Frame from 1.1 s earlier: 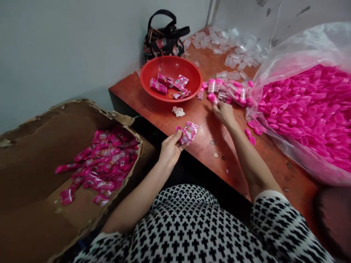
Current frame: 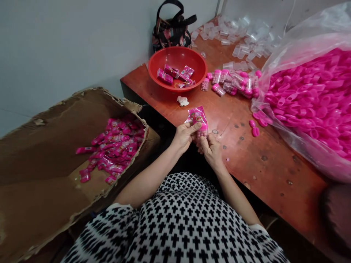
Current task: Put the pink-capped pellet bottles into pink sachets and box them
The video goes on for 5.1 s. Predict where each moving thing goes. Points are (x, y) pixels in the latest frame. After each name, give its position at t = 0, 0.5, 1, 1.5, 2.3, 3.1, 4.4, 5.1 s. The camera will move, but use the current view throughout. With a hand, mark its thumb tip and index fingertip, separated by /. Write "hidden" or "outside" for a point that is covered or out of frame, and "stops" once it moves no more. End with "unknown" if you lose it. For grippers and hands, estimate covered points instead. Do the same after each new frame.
pink sachet: (197, 119) (198, 116) (199, 118) (195, 120) (193, 123) (192, 125) (129, 120) hidden
pink-capped pellet bottle: (202, 131) (202, 130) (202, 131) (200, 133) (198, 135) (194, 135) (130, 123) hidden
left hand: (203, 124)/(200, 125) (204, 124)/(202, 130) (204, 128)/(203, 132) (201, 129)/(199, 134) (196, 131)/(197, 135) (197, 135)/(196, 135) (130, 126)/(150, 122) (193, 119)/(196, 116)
right hand: (201, 137)/(200, 140) (200, 135)/(199, 139) (201, 136)/(198, 140) (200, 139)/(197, 142) (197, 140)/(197, 146) (199, 141)/(200, 139) (193, 138)/(195, 135) (203, 125)/(205, 124)

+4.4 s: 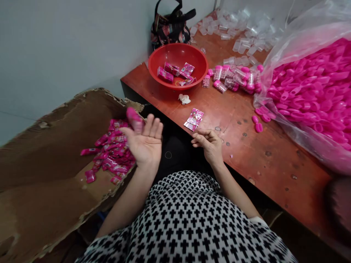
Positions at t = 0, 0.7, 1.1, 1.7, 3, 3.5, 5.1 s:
pink-capped pellet bottle: (220, 86) (220, 86) (220, 86) (221, 86) (205, 128) (204, 127) hidden
left hand: (136, 125)/(154, 121) (196, 116)/(199, 114) unknown
right hand: (197, 136)/(199, 133) (207, 122)/(208, 121) (202, 119)/(204, 113) (220, 88)/(222, 89) (205, 132)/(202, 135) (205, 128)/(202, 131) (203, 116)/(207, 111)

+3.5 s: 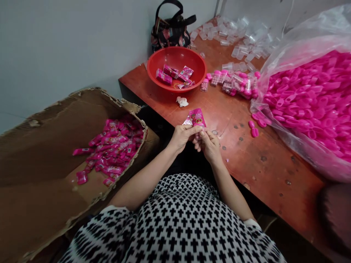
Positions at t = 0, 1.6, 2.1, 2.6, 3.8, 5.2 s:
pink sachet: hidden (197, 117) (186, 121) (175, 119) (193, 117) hidden
pink-capped pellet bottle: (205, 85) (205, 85) hidden hidden (197, 130) hidden
left hand: (203, 127)/(200, 134) (197, 125)/(196, 118) (189, 122)/(187, 126) (176, 115)/(176, 118) (198, 123)/(195, 125) (188, 121)/(185, 114)
right hand: (201, 132)/(198, 135) (199, 119)/(204, 115) unknown

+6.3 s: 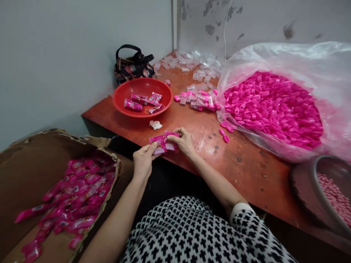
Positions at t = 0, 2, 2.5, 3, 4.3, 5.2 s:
pink sachet: (159, 142) (151, 141) (149, 142) (150, 146) (165, 152) (160, 155)
pink-capped pellet bottle: hidden (182, 84) (185, 89) hidden (155, 180) (181, 161)
pile of pink-capped pellet bottles: (200, 100) hidden (207, 135) stops
left hand: (160, 143)/(159, 145) (152, 140)/(151, 144) (149, 140)/(149, 142) (148, 143)/(149, 145) (168, 159)/(166, 163) (168, 156)/(169, 157)

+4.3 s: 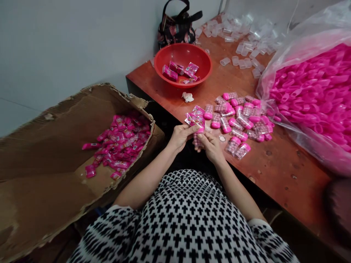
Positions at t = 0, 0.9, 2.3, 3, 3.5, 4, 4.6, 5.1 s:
pink sachet: (197, 121) (192, 123) (189, 133) (198, 125) (200, 125) (199, 127) (198, 131) (174, 130)
pink-capped pellet bottle: (200, 134) (218, 129) (200, 147) (203, 144) (207, 142) (207, 143) (203, 139) (179, 136)
left hand: (200, 127)/(196, 132) (199, 125)/(198, 127) (188, 127)/(188, 129) (203, 133)/(200, 134) (206, 134)/(203, 138) (204, 136)/(203, 140) (204, 139)/(203, 141) (175, 137)/(179, 139)
right hand: (199, 135)/(196, 139) (212, 130)/(216, 128) (205, 145)/(202, 146) (204, 144)/(202, 143) (206, 141)/(206, 140) (204, 144)/(205, 143) (204, 145)/(204, 142) (190, 143)/(192, 143)

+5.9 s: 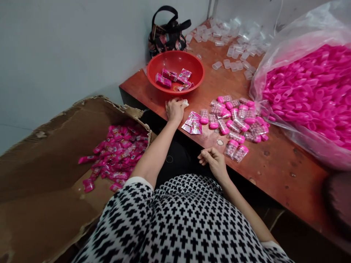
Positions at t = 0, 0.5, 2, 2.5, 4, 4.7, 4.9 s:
pink sachet: hidden (194, 122) (197, 147) (201, 145) (204, 148) hidden hidden
pink-capped pellet bottle: (241, 153) (241, 153) (216, 166) (207, 161) (206, 159) hidden hidden
left hand: (187, 105)/(185, 101) (196, 129)/(199, 126) (196, 142)/(196, 145) (202, 144)/(201, 148) (207, 156)/(207, 158) (162, 130)/(163, 125) (194, 123)/(193, 116)
right hand: (203, 151)/(202, 154) (209, 146)/(208, 149) (216, 167)/(216, 163) (206, 164)/(206, 161) (207, 162)/(207, 159) (210, 158)/(210, 158) (208, 158)/(207, 159)

